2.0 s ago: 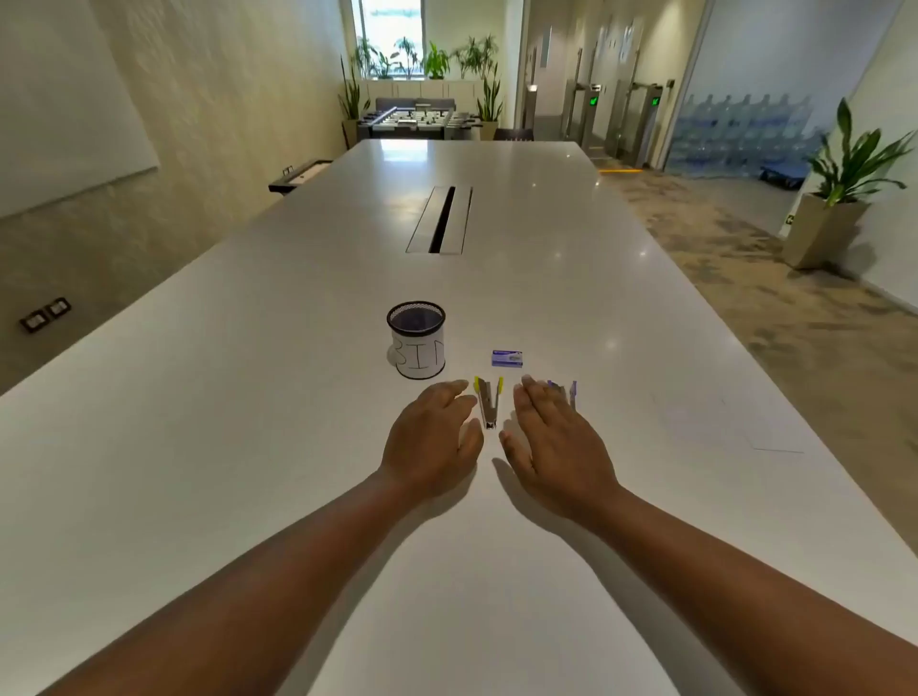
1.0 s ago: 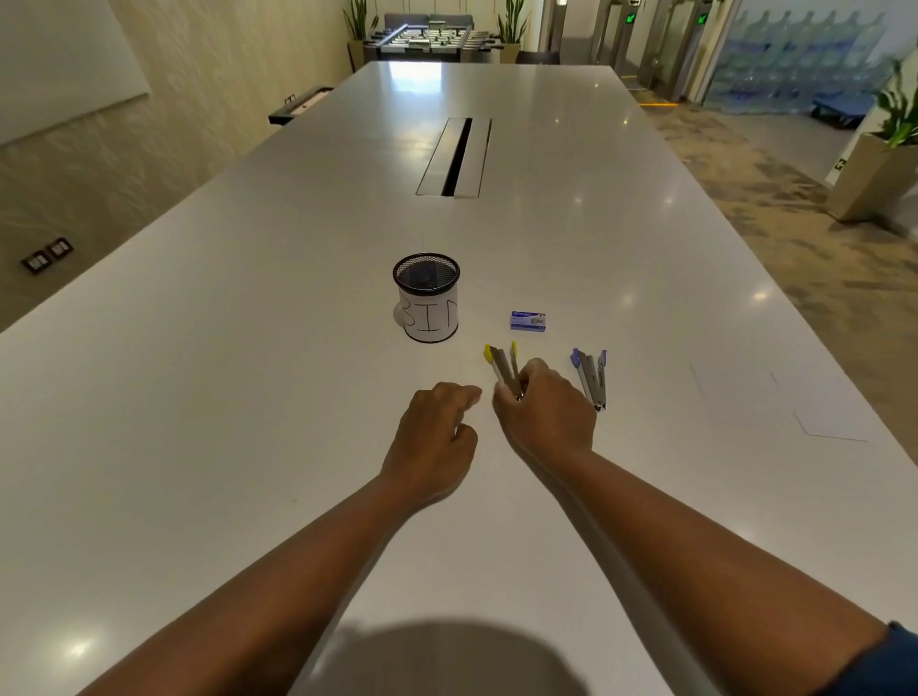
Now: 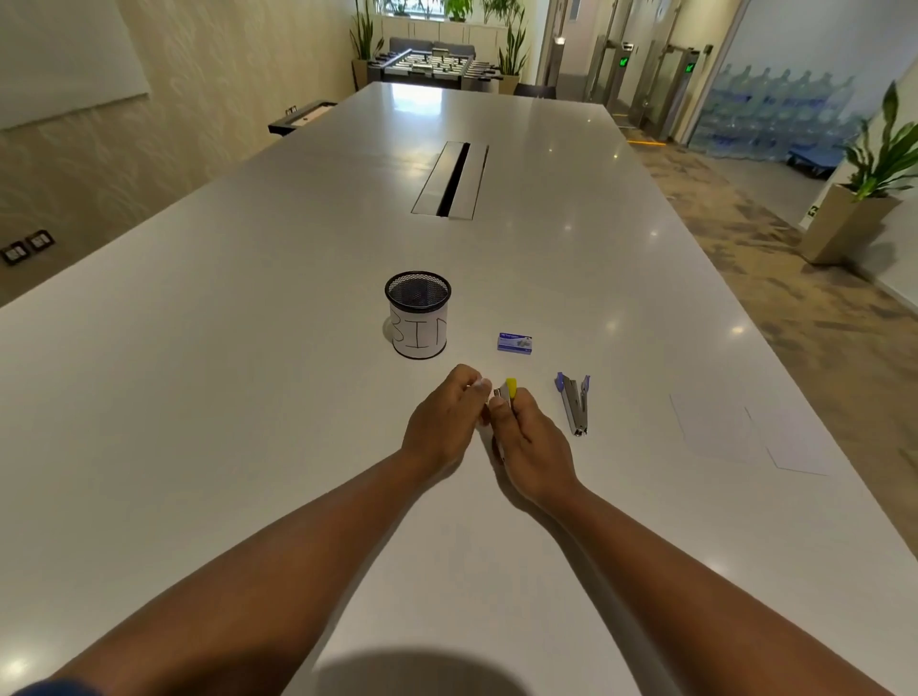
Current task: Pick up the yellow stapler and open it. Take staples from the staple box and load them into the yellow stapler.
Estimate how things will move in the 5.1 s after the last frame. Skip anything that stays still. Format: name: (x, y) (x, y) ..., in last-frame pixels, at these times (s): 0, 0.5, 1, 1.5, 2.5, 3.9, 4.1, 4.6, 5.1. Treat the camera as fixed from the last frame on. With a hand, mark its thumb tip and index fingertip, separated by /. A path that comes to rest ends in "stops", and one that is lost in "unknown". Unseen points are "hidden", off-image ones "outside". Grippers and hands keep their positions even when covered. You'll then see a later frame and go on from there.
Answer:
yellow stapler: (501, 397) (502, 405) (513, 419) (497, 419) (502, 432) (497, 449) stops
left hand: (485, 382)/(487, 401) (477, 388)/(477, 419) (474, 384)/(476, 415) (461, 372)/(472, 371) (486, 391)/(483, 383) (493, 393)/(496, 384) (495, 391)/(497, 382) (492, 391)/(497, 384) (488, 388)/(500, 376)
right hand: (497, 395)/(497, 419) (502, 401)/(505, 430) (524, 392)/(519, 419) (503, 417)/(509, 426) (508, 447)/(511, 456) (491, 440)/(498, 404) (493, 439)/(496, 403) (500, 438)/(502, 397) (506, 426)/(508, 394)

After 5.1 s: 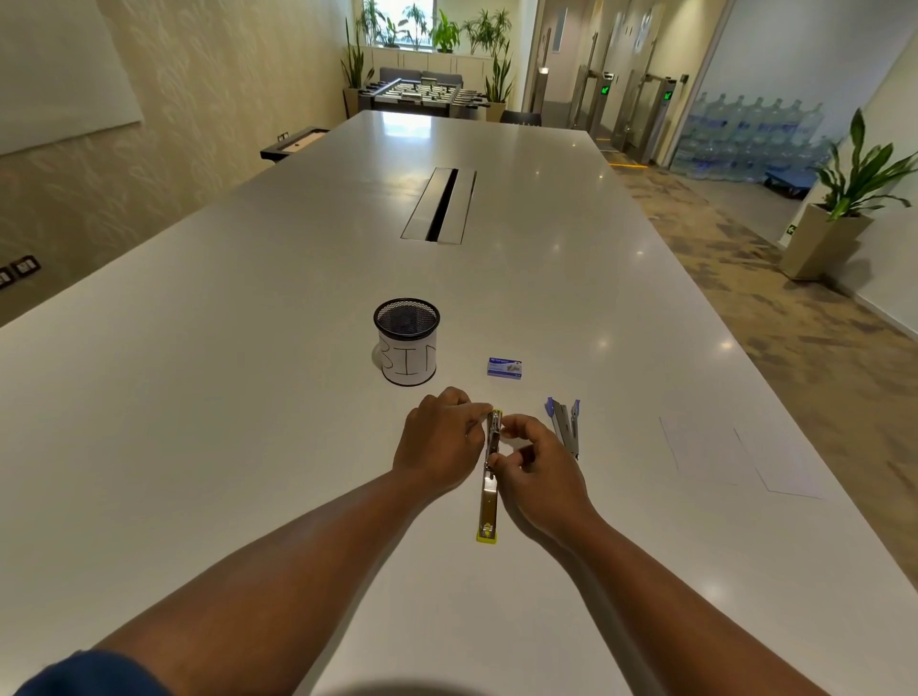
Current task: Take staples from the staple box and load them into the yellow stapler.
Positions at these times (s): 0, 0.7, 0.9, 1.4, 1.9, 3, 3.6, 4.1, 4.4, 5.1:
left hand: (478, 414)/(490, 402) (480, 392)/(486, 369) (495, 376)/(493, 353) (508, 373)/(513, 362) stops
right hand: (496, 453)/(498, 421) (531, 393)/(528, 374) (533, 370)/(537, 358) (522, 387)/(519, 361) (525, 388)/(524, 372) (526, 375)/(524, 371) stops

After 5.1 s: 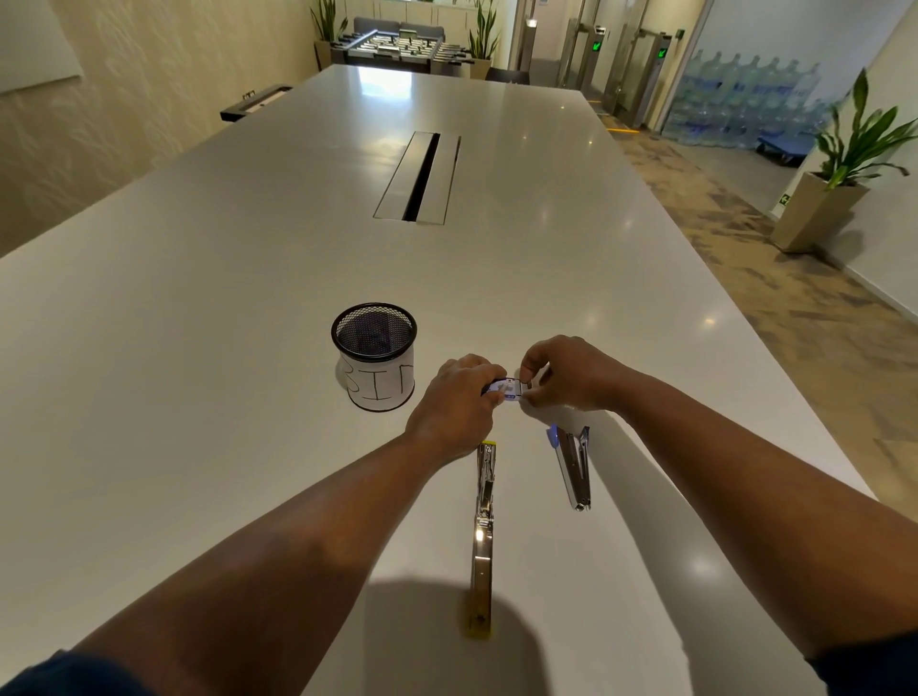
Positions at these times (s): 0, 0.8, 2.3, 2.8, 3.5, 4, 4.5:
left hand: (496, 387)/(503, 371) (496, 387)/(504, 373) (498, 387)/(504, 373) (497, 387)/(504, 373) (499, 385)/(505, 371) (489, 389)/(495, 368) (501, 435)/(513, 434)
right hand: (523, 399)/(524, 388) (528, 397)/(533, 393) (529, 385)/(530, 388) (521, 385)/(526, 382) (522, 398)/(521, 393) (518, 434)/(520, 415) (498, 452)/(494, 429)

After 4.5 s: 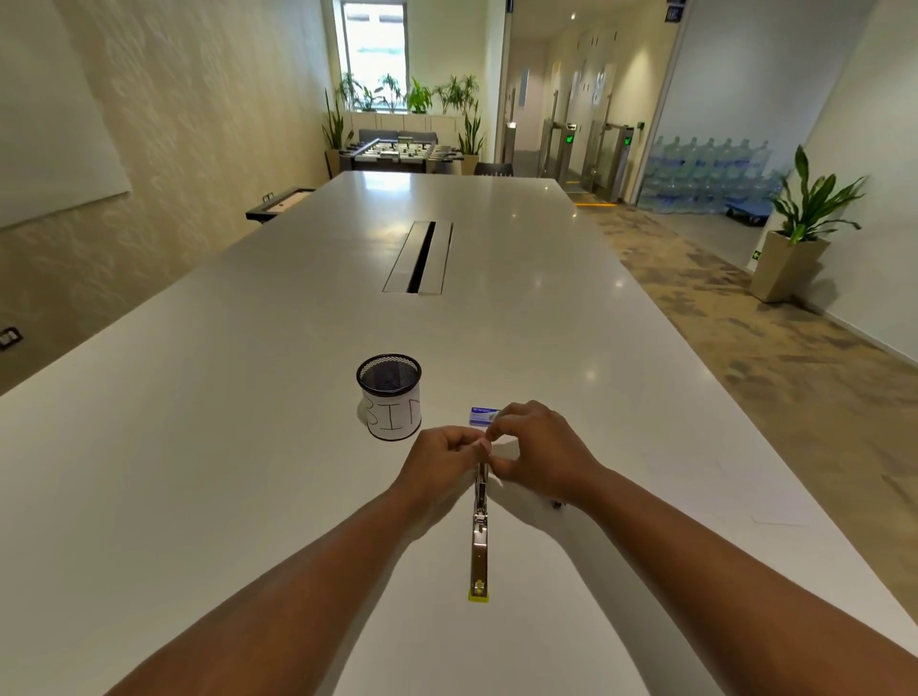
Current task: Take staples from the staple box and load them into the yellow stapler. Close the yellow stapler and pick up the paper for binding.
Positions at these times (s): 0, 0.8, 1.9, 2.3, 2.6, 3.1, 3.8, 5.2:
left hand: (489, 446)/(498, 445) (466, 467)/(471, 464) (472, 468)/(480, 472) (473, 479)/(478, 475) (476, 490)/(469, 458) (466, 477)/(466, 466) (467, 464)/(466, 464) (481, 470)/(476, 459)
right hand: (486, 458)/(483, 442) (471, 507)/(478, 504) (472, 507)/(478, 508) (473, 506)/(480, 506) (470, 506)/(478, 506) (471, 508)/(480, 507) (478, 503)/(475, 494) (480, 523)/(502, 448)

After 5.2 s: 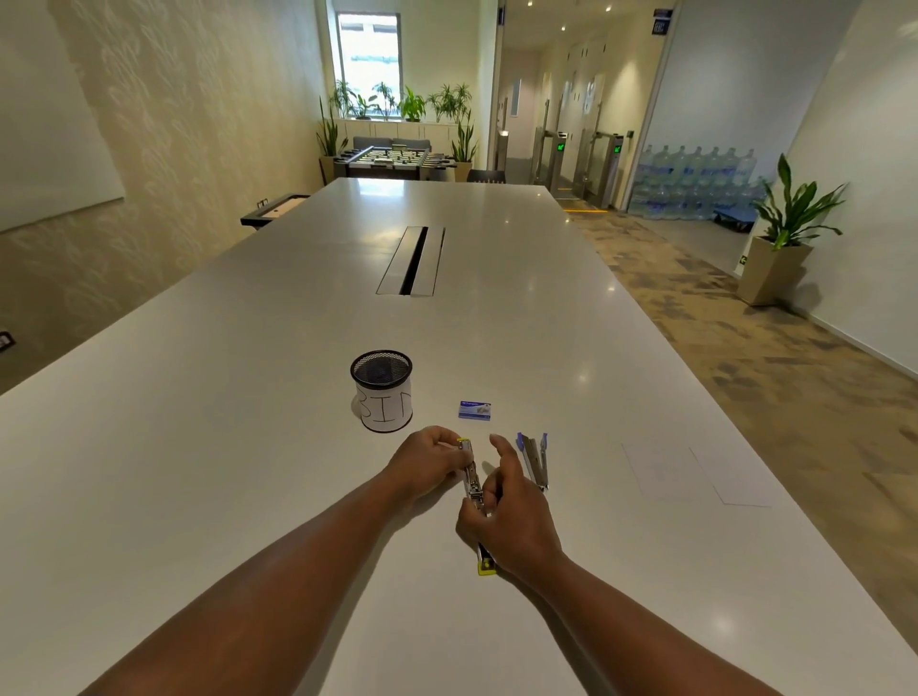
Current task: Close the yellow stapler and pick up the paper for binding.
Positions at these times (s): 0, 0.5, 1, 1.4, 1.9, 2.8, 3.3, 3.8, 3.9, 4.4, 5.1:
yellow stapler: (476, 499) (462, 481) (463, 481) (465, 458) (474, 472) (470, 493) (469, 497) (469, 489) (471, 486) (588, 482) (731, 488)
left hand: (469, 458)/(465, 449) (447, 447)/(443, 439) (441, 446)/(433, 435) (459, 445)/(457, 444) (465, 452)/(462, 457) (463, 440)/(468, 474) (463, 439)/(468, 471) (452, 445)/(463, 468) (450, 444)/(463, 465) (521, 446)/(524, 469) (676, 482)/(650, 421)
right hand: (467, 506)/(488, 436) (464, 495)/(474, 452) (466, 486)/(475, 458) (466, 472)/(463, 450) (463, 481)/(476, 445) (455, 495)/(470, 510) (455, 496)/(466, 505) (453, 490)/(471, 500) (458, 487)/(472, 494) (591, 506)/(601, 493) (709, 494)/(730, 510)

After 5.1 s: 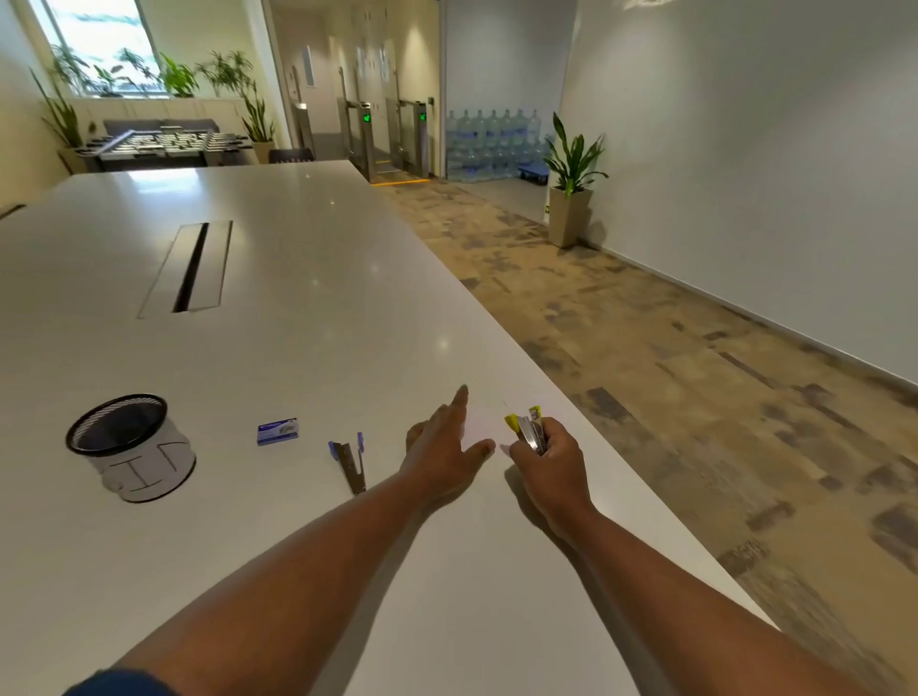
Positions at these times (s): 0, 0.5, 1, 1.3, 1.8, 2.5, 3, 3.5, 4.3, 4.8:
yellow stapler: (529, 432) (527, 424) (345, 404) (293, 413) (292, 418) (311, 419) (274, 486) (312, 423) (333, 413) (336, 403)
small white paper sheet: (482, 425) (449, 409) (283, 421) (242, 442) (247, 460) (253, 470) (243, 462) (278, 462) (297, 462) (300, 459)
left hand: (490, 439)/(460, 387) (447, 414)/(435, 392) (272, 426)/(265, 412) (232, 448)/(204, 413) (202, 440)/(199, 442) (209, 456)/(212, 455) (203, 452)/(201, 443) (222, 448)/(228, 451) (245, 460)/(241, 465) (251, 442)/(246, 440)
right hand: (514, 444)/(531, 453) (493, 437)/(506, 434) (290, 422)/(294, 412) (241, 438)/(252, 439) (233, 449)/(241, 438) (264, 442)/(252, 429) (272, 490)/(237, 472) (269, 446)/(259, 447) (276, 441)/(284, 448) (280, 434)/(284, 414)

